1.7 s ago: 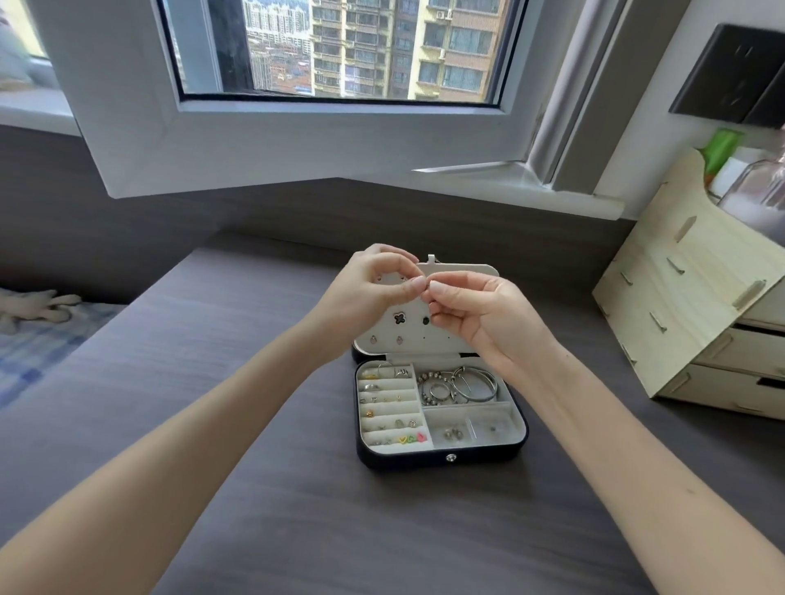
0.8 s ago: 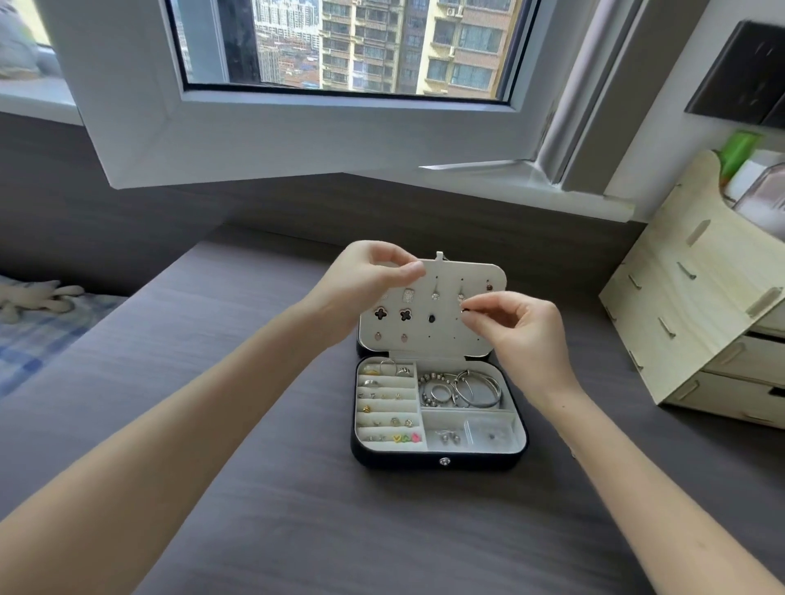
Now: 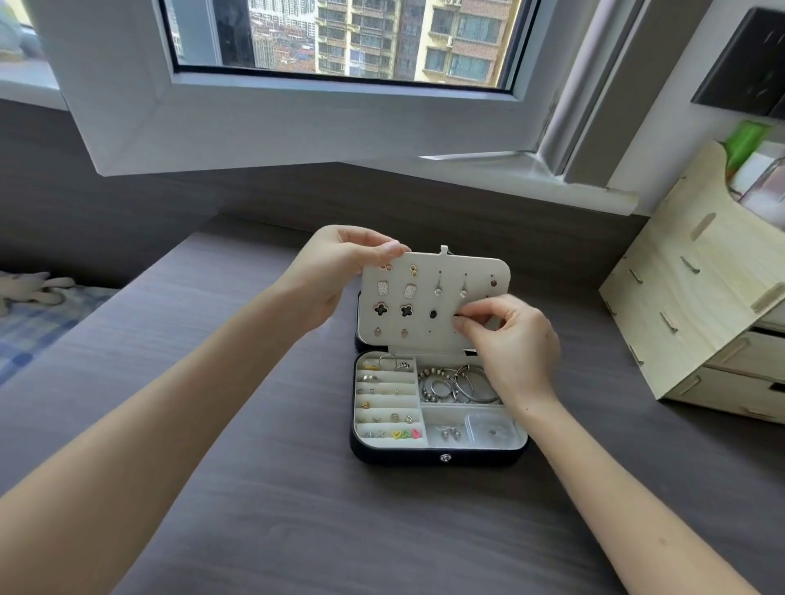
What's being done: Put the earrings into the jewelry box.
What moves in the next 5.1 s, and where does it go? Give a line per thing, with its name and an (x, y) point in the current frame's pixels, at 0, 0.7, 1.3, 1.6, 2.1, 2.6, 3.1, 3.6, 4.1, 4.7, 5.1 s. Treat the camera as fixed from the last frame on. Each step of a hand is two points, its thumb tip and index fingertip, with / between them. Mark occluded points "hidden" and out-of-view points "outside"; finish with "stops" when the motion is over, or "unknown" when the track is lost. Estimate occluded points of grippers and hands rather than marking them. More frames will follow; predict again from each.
black jewelry box: (438, 393) (437, 402) (431, 404) (432, 405) (433, 404) (433, 404) (434, 398) (434, 392) (432, 382) (433, 380) (423, 377)
black stud earring: (456, 315) hidden hidden hidden hidden hidden hidden (468, 339) (451, 311) stops
gold and white earring: hidden hidden hidden hidden hidden hidden hidden hidden (580, 448) (540, 426) (399, 389)
left hand: (400, 249)/(406, 256) (440, 317)/(439, 320) (463, 344)/(468, 352) (463, 346)/(467, 352) (465, 345)/(466, 346) (470, 352)/(480, 347) (467, 340)/(473, 342) (463, 306)/(464, 312) (393, 282)/(395, 259) (382, 297)/(386, 268) (364, 306)/(368, 270)
right hand: (453, 314)/(458, 309) (473, 354)/(482, 355) (472, 342)/(480, 353) (473, 341)/(480, 351) (472, 339)/(480, 351) (471, 343)/(479, 350) (467, 342)/(478, 347) (464, 335)/(486, 333) (549, 366)/(542, 371) (541, 406)/(544, 412) (397, 389)/(399, 374)

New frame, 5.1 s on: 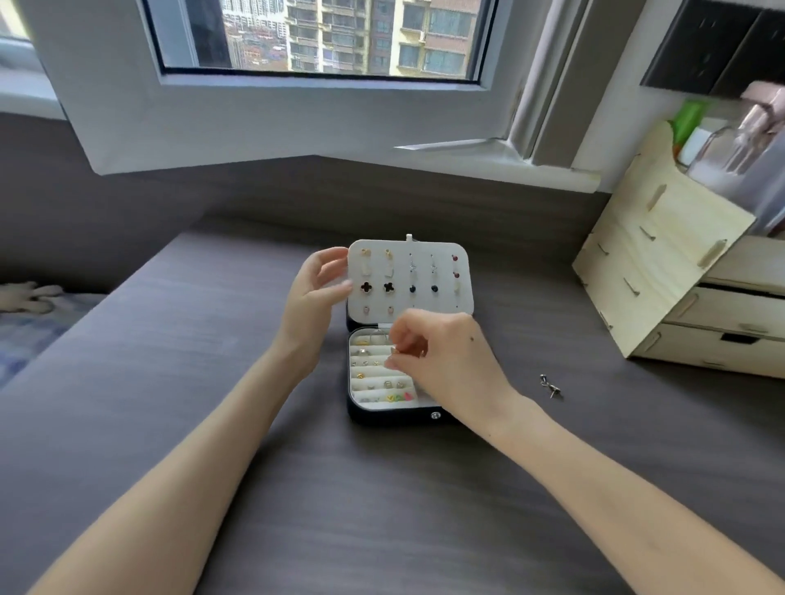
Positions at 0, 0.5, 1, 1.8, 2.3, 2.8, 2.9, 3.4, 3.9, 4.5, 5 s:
black jewelry box: (411, 346) (417, 350) (417, 351) (420, 353) (420, 352) (417, 351) (419, 353) (420, 353) (420, 350) (418, 354) (424, 359)
gold and white earring: (390, 358) hidden hidden (381, 374) stops
small silver earring: (543, 380) (543, 380) (543, 380) (541, 377) (360, 355) (363, 369) (361, 375) hidden hidden hidden hidden
small silver earring: (556, 391) (556, 391) (556, 391) (556, 391) (556, 391) (556, 391) (556, 391) (556, 391) (516, 359) (391, 373) (393, 374)
left hand: (353, 285)/(354, 253) (358, 290)/(357, 257) (358, 291)/(358, 258) (349, 292)/(351, 257) (349, 293)/(351, 260) (349, 292)/(350, 257) (348, 292)/(350, 257) (350, 295)/(351, 258) (351, 293)/(349, 259) (346, 301)/(347, 273) (343, 269)/(340, 284)
right hand: (388, 358)/(389, 345) (391, 355)/(361, 320) (415, 381)/(372, 340) (542, 365)/(544, 381) (360, 351)/(375, 356) (369, 365)/(380, 376) (369, 366)/(381, 383) (583, 373)/(578, 363) (521, 358)/(521, 370) (398, 354)/(413, 375) (446, 264)/(436, 268)

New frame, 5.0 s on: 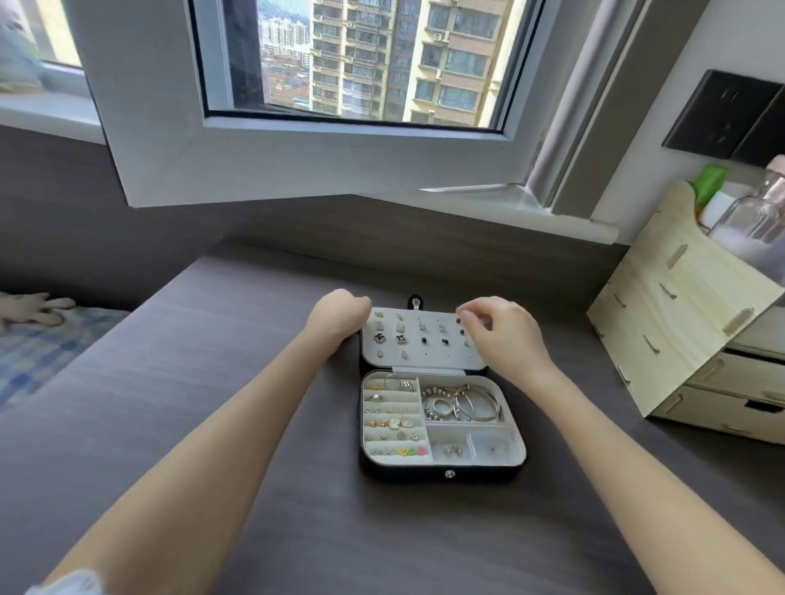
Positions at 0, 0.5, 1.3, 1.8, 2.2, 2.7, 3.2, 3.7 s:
black jewelry box: (437, 405) (442, 401) (445, 426) (440, 423) (442, 424) (444, 424) (477, 390) (508, 315)
left hand: (359, 306)/(355, 321) (401, 279)/(401, 279) (395, 461)/(411, 424) (395, 457)/(410, 434) (395, 458)/(409, 435) (397, 462)/(410, 436) (428, 428)/(424, 355) (472, 336)/(469, 290)
right hand: (464, 310)/(453, 312) (469, 266)/(456, 261) (478, 449)/(470, 437) (436, 491)/(425, 412) (430, 480)/(423, 400) (431, 487)/(429, 409) (505, 445)/(530, 370) (529, 353)/(547, 303)

